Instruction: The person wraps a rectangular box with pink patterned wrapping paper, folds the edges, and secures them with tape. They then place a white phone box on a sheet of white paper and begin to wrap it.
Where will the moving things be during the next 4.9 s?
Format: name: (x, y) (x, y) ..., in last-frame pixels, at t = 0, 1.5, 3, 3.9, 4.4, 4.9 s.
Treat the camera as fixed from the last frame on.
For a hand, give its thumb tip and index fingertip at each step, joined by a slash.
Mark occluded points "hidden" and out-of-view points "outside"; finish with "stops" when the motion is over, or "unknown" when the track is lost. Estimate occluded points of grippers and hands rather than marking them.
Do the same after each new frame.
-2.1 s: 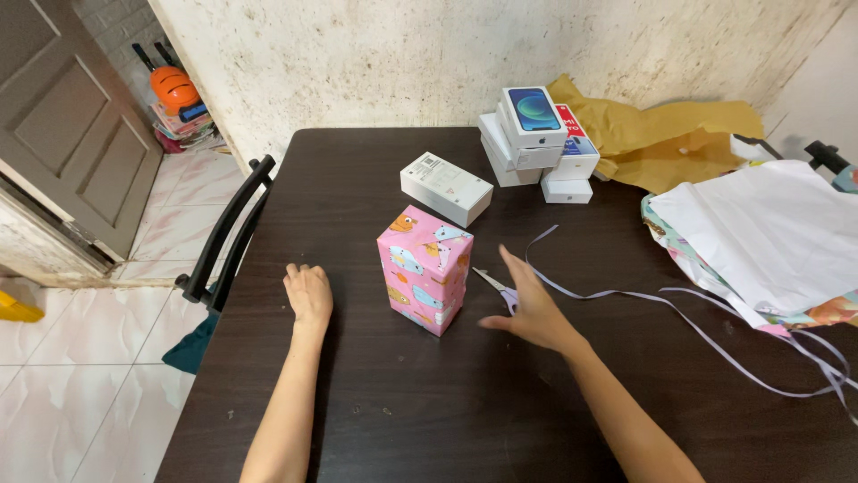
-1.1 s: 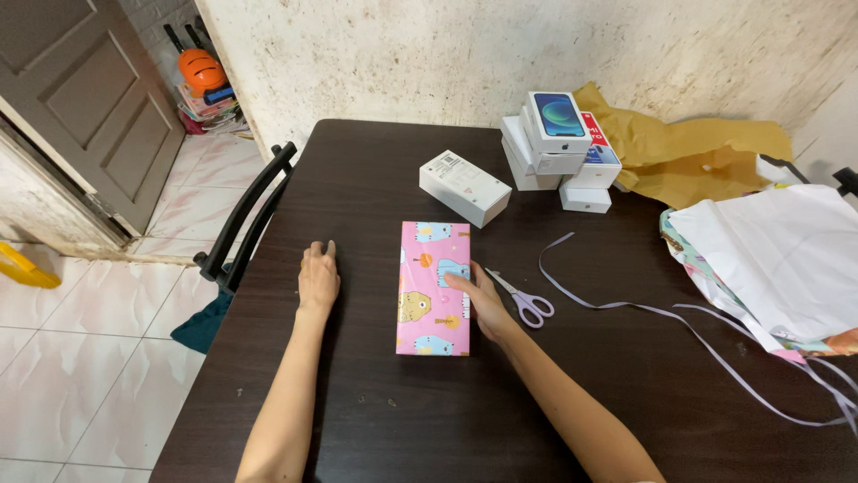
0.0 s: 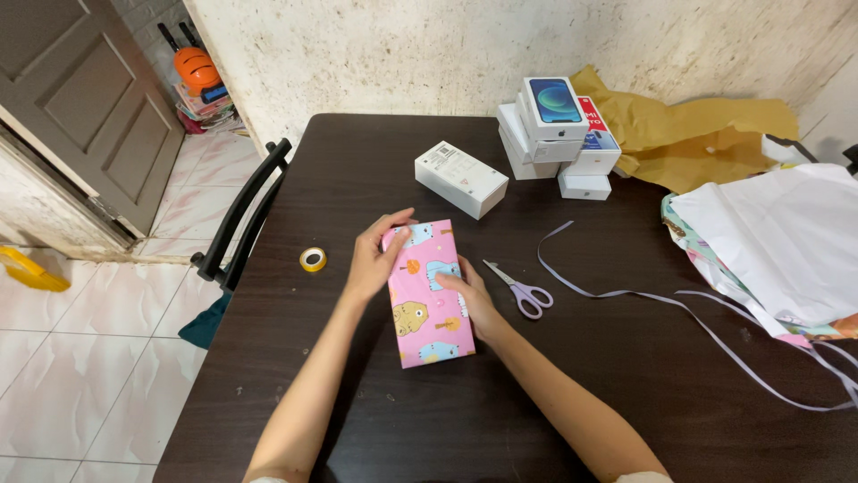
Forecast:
pink gift-wrapped box: (428, 294) (422, 290) (370, 177) stops
cassette-print wrapping paper with white back: (775, 241) (775, 241) (828, 231) outside (692, 157) (530, 225)
long lilac ribbon: (684, 306) (766, 365) (763, 371) stops
left hand: (404, 230)/(410, 213) (461, 350)/(480, 298) (516, 218)/(523, 177) (563, 243)/(569, 202) (559, 217)/(593, 204) (401, 236)/(402, 232)
right hand: (438, 275)/(441, 255) (577, 254)/(583, 256) (727, 278)/(767, 259) outside (751, 209)/(725, 197) (637, 230)/(633, 240)

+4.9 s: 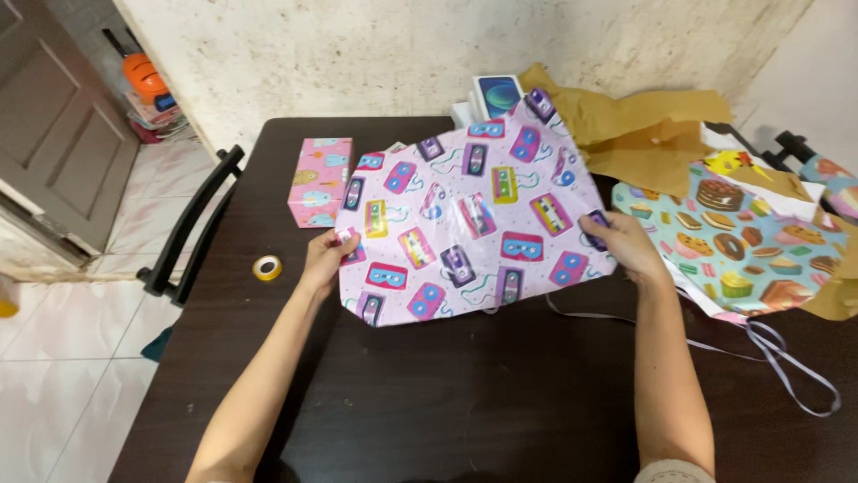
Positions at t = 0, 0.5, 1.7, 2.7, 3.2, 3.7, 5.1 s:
cassette-print wrapping paper with white back: (469, 221) (422, 253) (388, 209) (375, 333) (425, 326) (418, 319) (425, 314)
lilac-handled scissors: (485, 287) (485, 287) (485, 287) (545, 264) (587, 271) stops
left hand: (357, 239)/(358, 235) (324, 258)/(323, 254) (247, 248)/(248, 228) (389, 329)/(397, 304) (438, 361)/(443, 326) (361, 264)/(338, 238) (429, 265)/(414, 239)
right hand: (580, 221)/(578, 231) (534, 252)/(529, 256) (445, 324)/(421, 316) (538, 293)/(555, 267) (419, 289)/(415, 273) (461, 250)/(483, 227) (476, 250)/(497, 229)

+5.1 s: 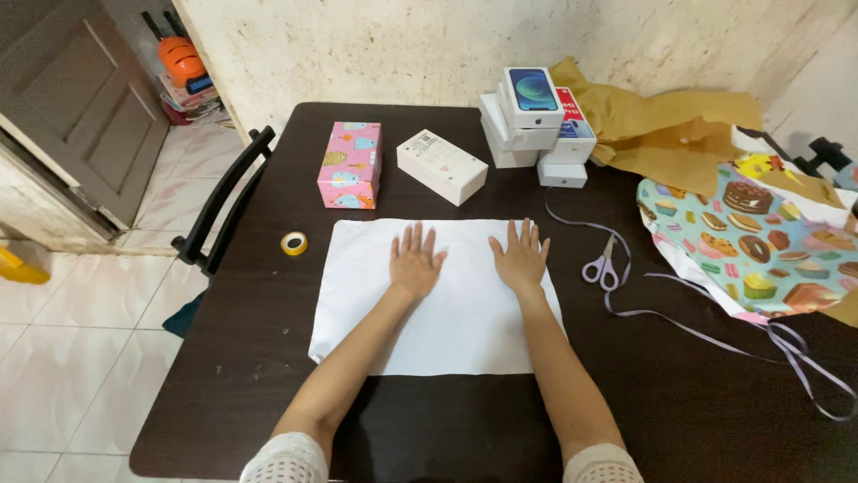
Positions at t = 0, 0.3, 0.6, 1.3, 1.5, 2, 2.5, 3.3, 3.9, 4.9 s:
cassette-print wrapping paper with white back: (440, 298) (437, 301) (437, 300) (421, 286) (418, 288) (431, 300) (433, 309) (425, 322) (442, 332) (441, 316)
white Redmi Note 8 phone box: (441, 166) (441, 166) (441, 166) (433, 160) (439, 162) (423, 231) (415, 264) (415, 264) (415, 264) (458, 248)
left hand: (445, 251)/(431, 224) (375, 245)/(349, 223) (389, 267)/(376, 238) (396, 269)/(381, 241) (395, 269)/(380, 241) (373, 249)/(368, 233) (361, 262)/(362, 242) (329, 306)/(327, 262) (385, 341)/(404, 289) (415, 280)/(428, 220)
right hand: (492, 240)/(514, 220) (494, 241)/(515, 221) (489, 238)/(509, 220) (439, 192)/(483, 153) (440, 187)/(486, 157) (427, 265)/(476, 224) (436, 331)/(451, 262) (451, 346)/(463, 312) (520, 286)/(527, 254) (523, 309)/(533, 305)

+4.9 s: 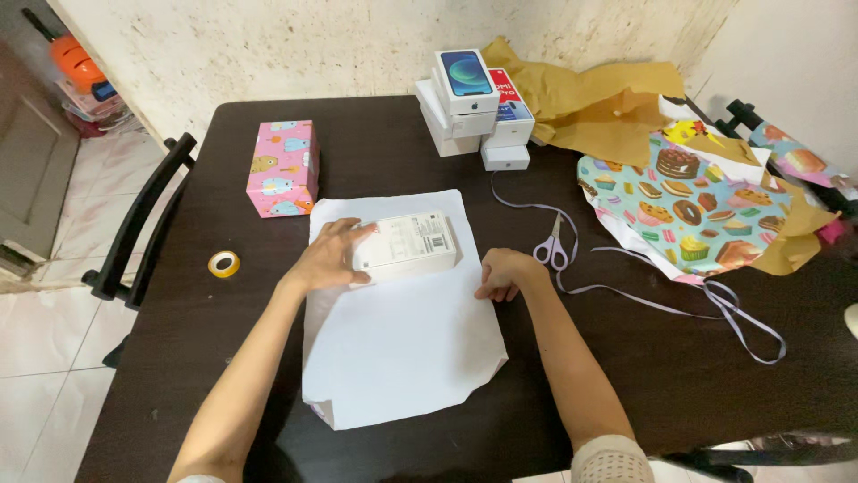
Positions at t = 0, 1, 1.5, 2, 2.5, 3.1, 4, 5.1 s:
white Redmi Note 8 phone box: (406, 246) (383, 262) stops
left hand: (367, 283)/(372, 220) (359, 303)/(319, 234) (351, 309)/(326, 234) (343, 273)/(340, 262) (350, 294)/(326, 261) (355, 293)/(332, 259) (355, 294)/(331, 259) (352, 299)/(355, 276)
right hand: (479, 297)/(489, 292) (441, 296)/(423, 212) (442, 270)/(437, 226) (438, 262)/(446, 277) (442, 279)/(441, 247) (439, 287)/(430, 252) (444, 289)/(432, 262) (403, 217)/(408, 211)

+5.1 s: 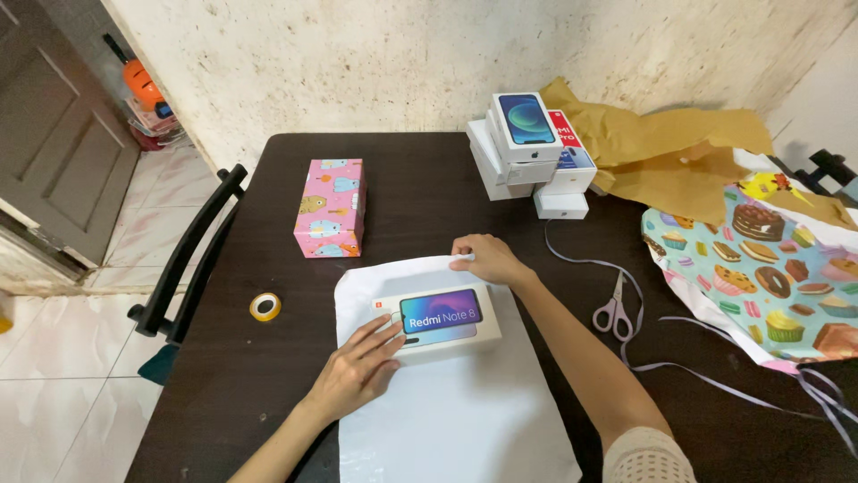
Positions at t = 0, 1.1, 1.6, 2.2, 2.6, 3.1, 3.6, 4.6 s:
cassette-print wrapping paper with white back: (442, 380) (443, 403) (432, 403) (432, 405) (432, 401) (433, 404) (430, 406) (428, 415)
left hand: (397, 365)/(402, 340) (342, 304)/(330, 300) (438, 346)/(432, 274) (439, 358)/(426, 302) (436, 357)/(426, 303) (439, 357)/(427, 303) (356, 302)/(359, 263) (418, 362)/(413, 301)
right hand: (453, 269)/(459, 262) (483, 301)/(480, 288) (487, 298)/(483, 288) (541, 292)/(533, 286) (499, 289)/(510, 270) (507, 285)/(502, 274) (440, 340)/(437, 299) (436, 348)/(430, 305)

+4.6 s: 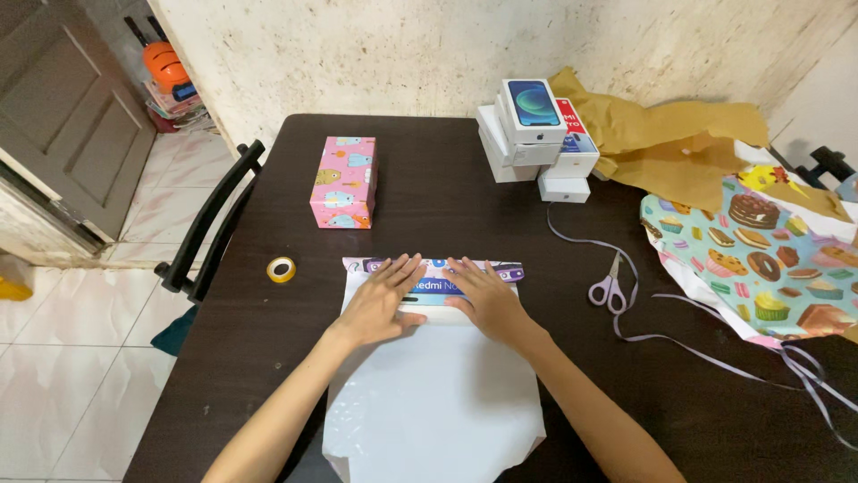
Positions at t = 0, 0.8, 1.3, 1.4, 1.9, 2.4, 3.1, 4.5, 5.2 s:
cassette-print wrapping paper with white back: (434, 365) (433, 356) (436, 334) (433, 313) (419, 252) (421, 260) (425, 271) (420, 402) (424, 384)
white Redmi Note 8 phone box: (434, 291) (436, 278) (431, 270) (434, 268) hidden hidden hidden (433, 315) (435, 306)
left hand: (425, 321)/(422, 265) (421, 303)/(418, 256) (420, 297)/(416, 252) (417, 300)/(414, 254) (372, 224)/(383, 222) (375, 241)/(362, 225) (375, 246)/(366, 230) (402, 353)/(410, 299) (412, 350)/(418, 311)
right hand: (442, 308)/(438, 269) outside/(427, 419) (451, 414)/(441, 400) (453, 375)/(442, 366) (415, 197)/(418, 197) (424, 227)/(421, 217) (446, 248)/(446, 249) (495, 308)/(468, 283) (459, 244)/(457, 246)

